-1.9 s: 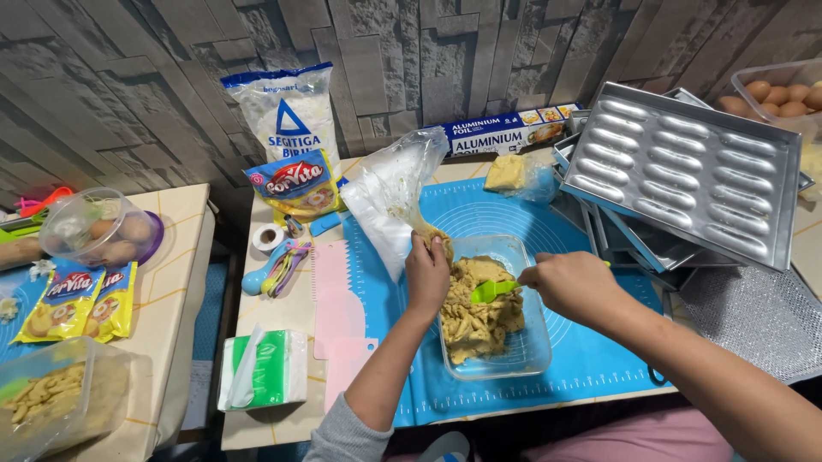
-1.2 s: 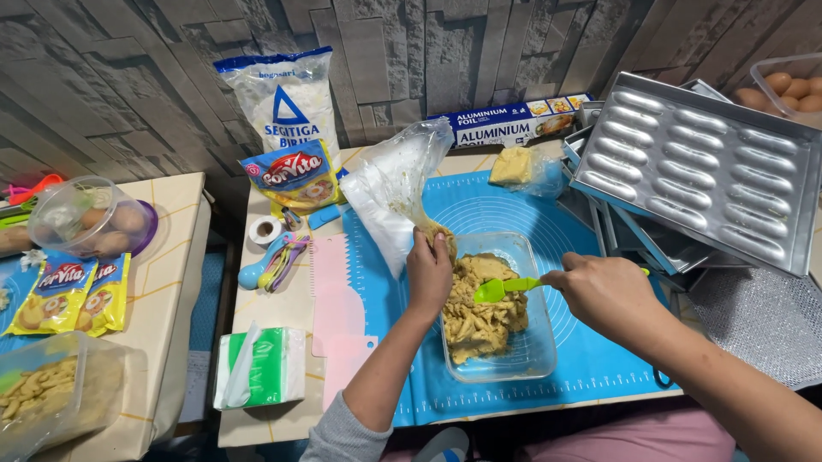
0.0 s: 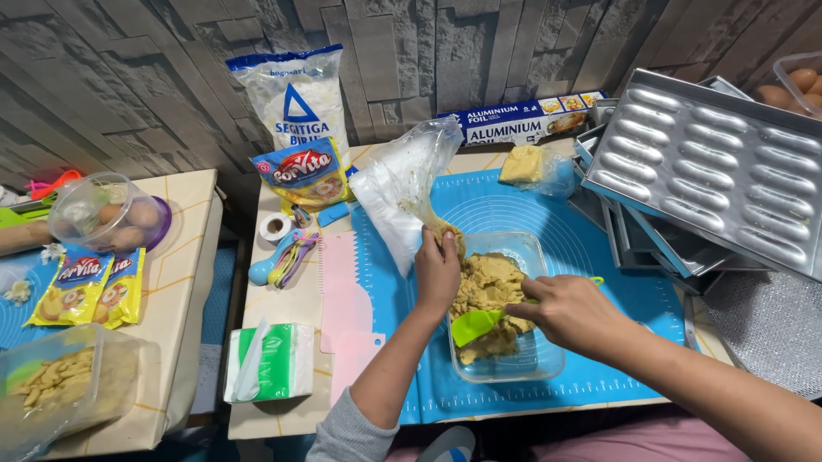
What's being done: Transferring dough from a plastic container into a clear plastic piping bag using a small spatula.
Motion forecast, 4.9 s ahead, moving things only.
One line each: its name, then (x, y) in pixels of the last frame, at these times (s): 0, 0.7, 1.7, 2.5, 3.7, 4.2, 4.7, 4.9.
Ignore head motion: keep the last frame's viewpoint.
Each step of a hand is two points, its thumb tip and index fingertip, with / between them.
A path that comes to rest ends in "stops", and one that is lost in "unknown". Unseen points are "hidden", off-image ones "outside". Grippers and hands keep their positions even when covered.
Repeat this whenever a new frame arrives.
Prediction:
green silicone spatula: (506, 313) (499, 307) (502, 283) (509, 329) (537, 305) (524, 286) (512, 326) (509, 337)
left hand: (444, 234)/(422, 226) (443, 235)/(423, 227) (446, 234)/(423, 225) (445, 233)/(423, 224) (447, 233)/(440, 225) (444, 234)/(426, 227) (446, 232)/(429, 219) (446, 231)/(437, 223)
right hand: (527, 309)/(522, 315) (524, 307)/(523, 308) (530, 286)/(515, 291) (530, 324)/(518, 323) (567, 316)/(558, 327) (546, 302)/(542, 296) (527, 343)/(517, 331) (525, 355)/(514, 342)

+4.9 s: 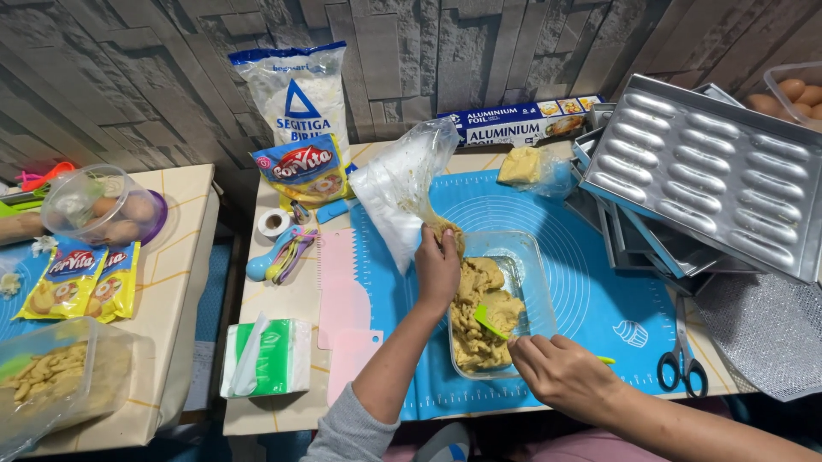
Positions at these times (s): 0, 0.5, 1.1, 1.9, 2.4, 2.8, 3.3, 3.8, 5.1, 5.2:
green silicone spatula: (509, 336) (524, 341) (506, 316) (515, 278) (530, 290) (502, 279) (527, 263) (483, 278) (518, 358) (515, 357)
left hand: (447, 231)/(438, 223) (446, 231)/(436, 221) (447, 231)/(436, 222) (447, 232)/(425, 223) (447, 232)/(430, 224) (447, 233)/(446, 243) (444, 234)/(427, 226) (445, 233)/(423, 223) (444, 232)/(442, 242) (444, 232)/(444, 242)
right hand: (524, 355)/(513, 341) (552, 344)/(532, 339) (536, 323)/(506, 311) (544, 293)/(536, 289) (569, 302)/(561, 303) (537, 292)/(512, 278) (565, 276)/(546, 267) (514, 285)/(501, 284) (572, 340)/(525, 351) (580, 351)/(520, 352)

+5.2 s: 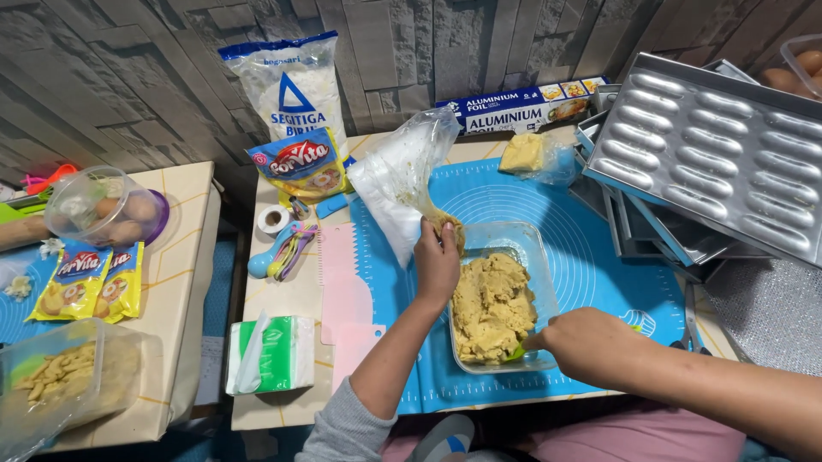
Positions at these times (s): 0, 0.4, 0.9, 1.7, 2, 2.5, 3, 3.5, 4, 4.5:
green silicone spatula: (520, 350) (503, 337) (528, 252) (576, 369) stops
clear plastic piping bag with dough: (423, 177) (421, 177) (422, 177) (478, 199) (516, 157) (527, 247) (467, 286) (463, 258) (485, 301) (464, 283)
left hand: (446, 224)/(447, 235) (446, 226)/(433, 214) (443, 226)/(441, 227) (490, 241)/(484, 222) (475, 211)/(469, 191) (436, 220)/(448, 236) (464, 219)/(463, 229) (453, 230)/(458, 236) (459, 247)/(474, 247) (444, 269)/(457, 273)
right hand: (587, 342)/(525, 344) (546, 340)/(503, 330) (543, 261)/(529, 249) (487, 230)/(489, 216) (507, 217)/(499, 205) (500, 211)/(497, 205) (477, 234)/(476, 238) (495, 231)/(493, 234) (504, 219)/(498, 238) (517, 237)/(509, 238)

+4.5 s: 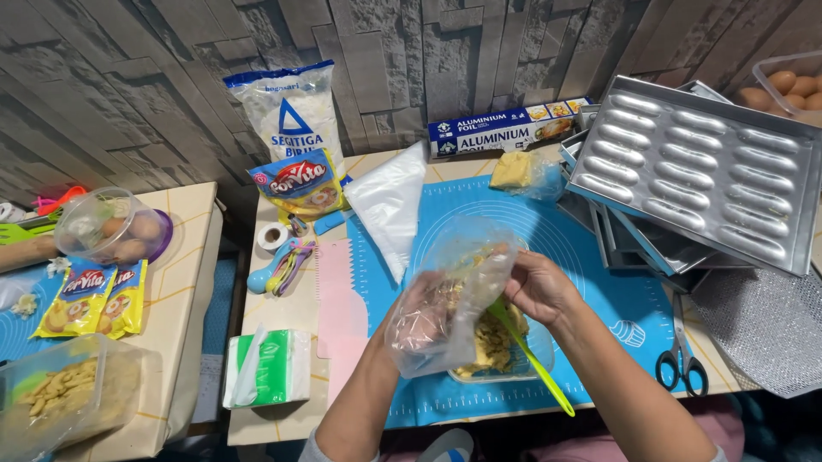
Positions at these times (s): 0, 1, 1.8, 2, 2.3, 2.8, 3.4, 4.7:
clear plastic piping bag with dough: (453, 295) (454, 254) (476, 293) (457, 287) (462, 276) (458, 276) (436, 249) (478, 222)
left hand: (434, 282)/(447, 286) (460, 279)/(464, 277) (446, 291)/(455, 287) (436, 275)/(451, 267) (437, 280)/(445, 275) (454, 266)/(473, 275) (433, 273)/(442, 268) (455, 268)/(455, 268)
right hand: (503, 249)/(495, 251) (511, 244)/(502, 253) (508, 268)/(506, 274) (482, 284)/(470, 294) (491, 265)/(477, 269) (508, 263)/(498, 262) (479, 273)/(468, 260) (490, 258)/(484, 264)

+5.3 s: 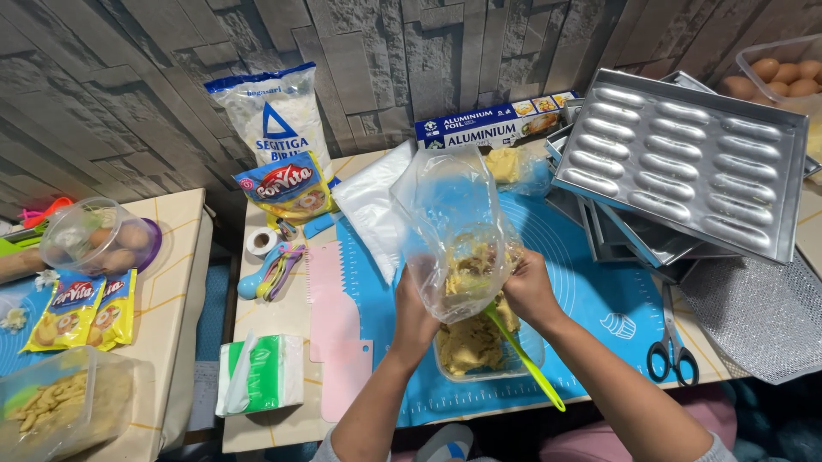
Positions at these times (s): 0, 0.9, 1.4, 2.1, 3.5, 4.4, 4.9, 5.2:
green silicone spatula: (515, 344) (515, 344) (500, 335) (507, 313) (478, 339) (549, 302) (455, 268) (455, 272)
clear plastic piping bag with dough: (459, 240) (475, 278) (453, 235) (458, 242) (464, 245) (465, 254) (459, 252) (467, 252)
scoop of yellow dough: hidden hidden hidden hidden (467, 340) (516, 286) (441, 271) (448, 269)
left hand: (450, 276)/(453, 263) (440, 272)/(445, 278) (418, 251)/(431, 246) (405, 244)/(414, 238) (411, 247)/(425, 241) (413, 247)/(420, 242) (418, 252)/(428, 248) (440, 237)/(446, 235)
right hand: (474, 259)/(471, 262) (473, 257)/(464, 270) (493, 356)/(516, 340) (552, 321)/(525, 309) (497, 332)/(488, 340) (591, 307)/(564, 305) (500, 281)/(490, 273) (511, 277)/(506, 280)

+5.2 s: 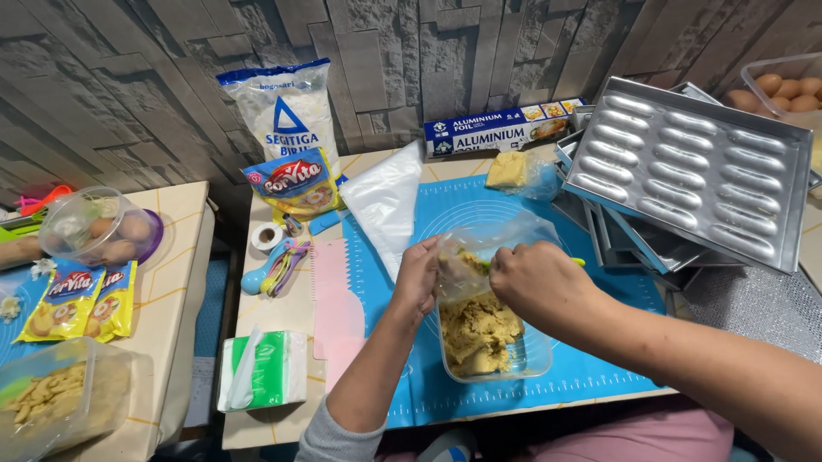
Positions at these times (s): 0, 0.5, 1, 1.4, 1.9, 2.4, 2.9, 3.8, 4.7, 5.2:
green silicone spatula: (485, 266) (516, 254) (520, 252) (533, 243) (544, 253) (518, 261) (505, 268) (524, 210) (540, 186) (538, 316)
clear plastic piping bag with dough: (478, 252) (494, 249) (500, 249) (512, 254) (519, 224) (507, 279) (513, 226) (476, 228) (488, 197) (442, 168)
scoop of yellow dough: (460, 267) (475, 257) (482, 263) (490, 263) (502, 269) (497, 295) (501, 288) (476, 276) (482, 255) (460, 240)
left hand: (451, 236)/(457, 234) (467, 242)/(478, 243) (464, 253)/(477, 249) (494, 264)/(502, 256) (484, 252)/(491, 247) (496, 264)/(510, 263) (486, 224)/(497, 221) (457, 216)/(465, 208) (479, 251)/(470, 226) (442, 230)/(449, 216)
right hand: (524, 277)/(518, 280) (533, 255)/(532, 259) (540, 249)/(546, 253) (539, 246)/(542, 247) (569, 252)/(569, 255) (550, 252)/(550, 259) (541, 267)/(535, 270) (550, 211)/(542, 209) (574, 178)/(560, 185) (555, 315)/(550, 312)

